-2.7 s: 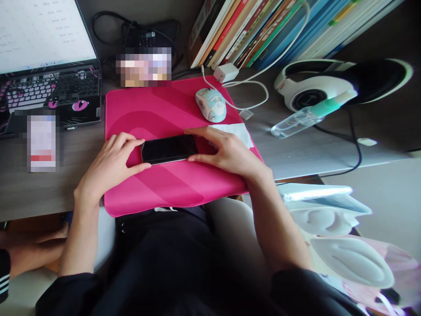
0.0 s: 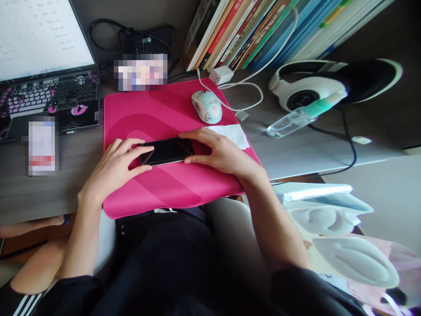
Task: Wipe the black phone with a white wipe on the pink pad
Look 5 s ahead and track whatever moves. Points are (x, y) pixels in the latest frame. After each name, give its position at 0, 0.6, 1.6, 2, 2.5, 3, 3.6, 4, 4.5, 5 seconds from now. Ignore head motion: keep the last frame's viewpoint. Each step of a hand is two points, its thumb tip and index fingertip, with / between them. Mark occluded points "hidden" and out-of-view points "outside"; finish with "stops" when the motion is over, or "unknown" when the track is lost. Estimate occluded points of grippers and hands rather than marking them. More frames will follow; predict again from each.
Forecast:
white wipe: (229, 136) (229, 136) (229, 136) (229, 136) (229, 136) (229, 136) (229, 136) (223, 135) (189, 147) (190, 146)
left hand: (149, 167)/(153, 148) (149, 167)/(149, 145) (148, 168)/(141, 152) (148, 168)/(140, 154) (148, 166)/(148, 153) (173, 164)/(171, 145) (177, 168)/(180, 140) (156, 165)/(152, 136) (154, 164)/(151, 140) (154, 163)/(149, 141)
right hand: (184, 161)/(176, 137) (183, 161)/(176, 138) (183, 161)/(176, 138) (184, 161)/(176, 138) (184, 161)/(175, 137) (184, 160)/(175, 136) (184, 159)/(177, 128) (214, 148)/(208, 133) (183, 165)/(175, 150) (173, 170)/(174, 147)

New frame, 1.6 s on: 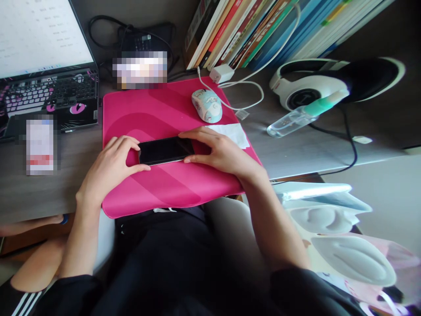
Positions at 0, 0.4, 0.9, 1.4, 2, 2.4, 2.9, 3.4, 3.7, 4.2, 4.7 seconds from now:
white wipe: (229, 135) (229, 135) (229, 135) (229, 135) (229, 135) (223, 135) (189, 147) (189, 146) (188, 144) (184, 147) (179, 136)
left hand: (148, 167)/(140, 152) (147, 167)/(139, 154) (148, 166)/(147, 152) (173, 164)/(170, 144) (177, 168)/(180, 139) (156, 165)/(151, 135) (154, 163)/(151, 139) (154, 162)/(149, 140) (153, 164)/(150, 140) (154, 164)/(150, 139) (153, 164)/(148, 135)
right hand: (183, 161)/(175, 137) (184, 160)/(175, 137) (183, 160)/(175, 136) (183, 159)/(174, 135) (183, 159)/(177, 127) (214, 147)/(208, 132) (183, 164)/(175, 150) (173, 170)/(173, 146) (171, 168)/(168, 146) (165, 178)/(166, 151) (164, 160)/(160, 141)

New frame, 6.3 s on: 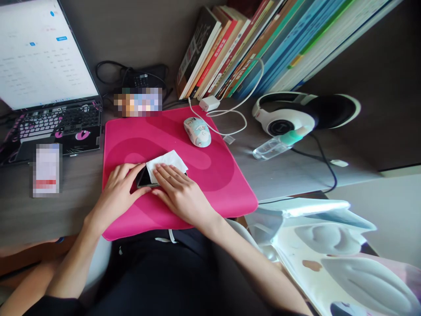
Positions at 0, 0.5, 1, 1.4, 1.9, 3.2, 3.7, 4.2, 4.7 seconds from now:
white wipe: (166, 166) (166, 182) (158, 170) (148, 168) (147, 176) (172, 165) (148, 170) (178, 176) (184, 166)
left hand: (148, 187)/(147, 164) (141, 193)/(137, 162) (141, 189)/(137, 167) (138, 187)/(136, 168) (136, 185)/(137, 163) (142, 189)/(141, 165) (138, 186)/(137, 166) (142, 190)/(139, 166) (143, 189)/(139, 165)
right hand: (152, 193)/(153, 173) (150, 202)/(151, 188) (140, 201)/(144, 174) (130, 198)/(132, 173) (134, 207)/(133, 184) (151, 197)/(156, 165) (131, 209)/(134, 177) (169, 192)/(166, 180) (171, 189)/(172, 168)

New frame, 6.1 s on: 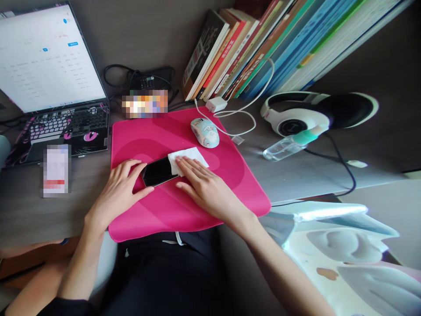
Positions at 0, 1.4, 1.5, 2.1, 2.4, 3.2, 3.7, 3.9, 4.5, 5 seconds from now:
white wipe: (187, 162) (181, 169) (180, 166) (181, 175) (166, 167) (162, 179) (195, 169) (226, 159) (229, 167) (229, 167)
left hand: (151, 187)/(149, 163) (151, 190)/(150, 167) (151, 190)/(149, 167) (151, 191)/(150, 167) (150, 191)/(149, 167) (148, 190)/(147, 169) (152, 191)/(149, 166) (154, 190)/(152, 162) (150, 187)/(159, 173) (149, 187)/(157, 174)
right hand: (177, 184)/(174, 161) (166, 199)/(168, 174) (165, 198)/(168, 172) (162, 206)/(164, 178) (150, 198)/(154, 174) (157, 207)/(149, 189) (203, 180)/(185, 176) (230, 170)/(208, 164) (178, 185)/(170, 165) (178, 184)/(171, 166)

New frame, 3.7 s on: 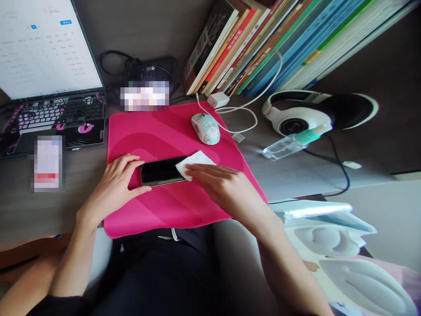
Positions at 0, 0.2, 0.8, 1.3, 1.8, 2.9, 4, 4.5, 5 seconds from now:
white wipe: (195, 165) (228, 156) (231, 164) stops
left hand: (150, 187)/(147, 161) (151, 186)/(150, 157) (148, 183)/(157, 168) (147, 183)/(156, 169) (147, 183)/(155, 170) (147, 182)/(155, 169) (148, 186)/(148, 168) (148, 185)/(145, 172) (148, 186)/(146, 164)
right hand: (202, 177)/(184, 172) (231, 167)/(208, 160) (176, 181)/(169, 161) (177, 181)/(170, 161) (177, 180)/(171, 162) (177, 179)/(170, 159) (179, 180)/(181, 148) (179, 180)/(181, 147) (179, 180)/(178, 151)

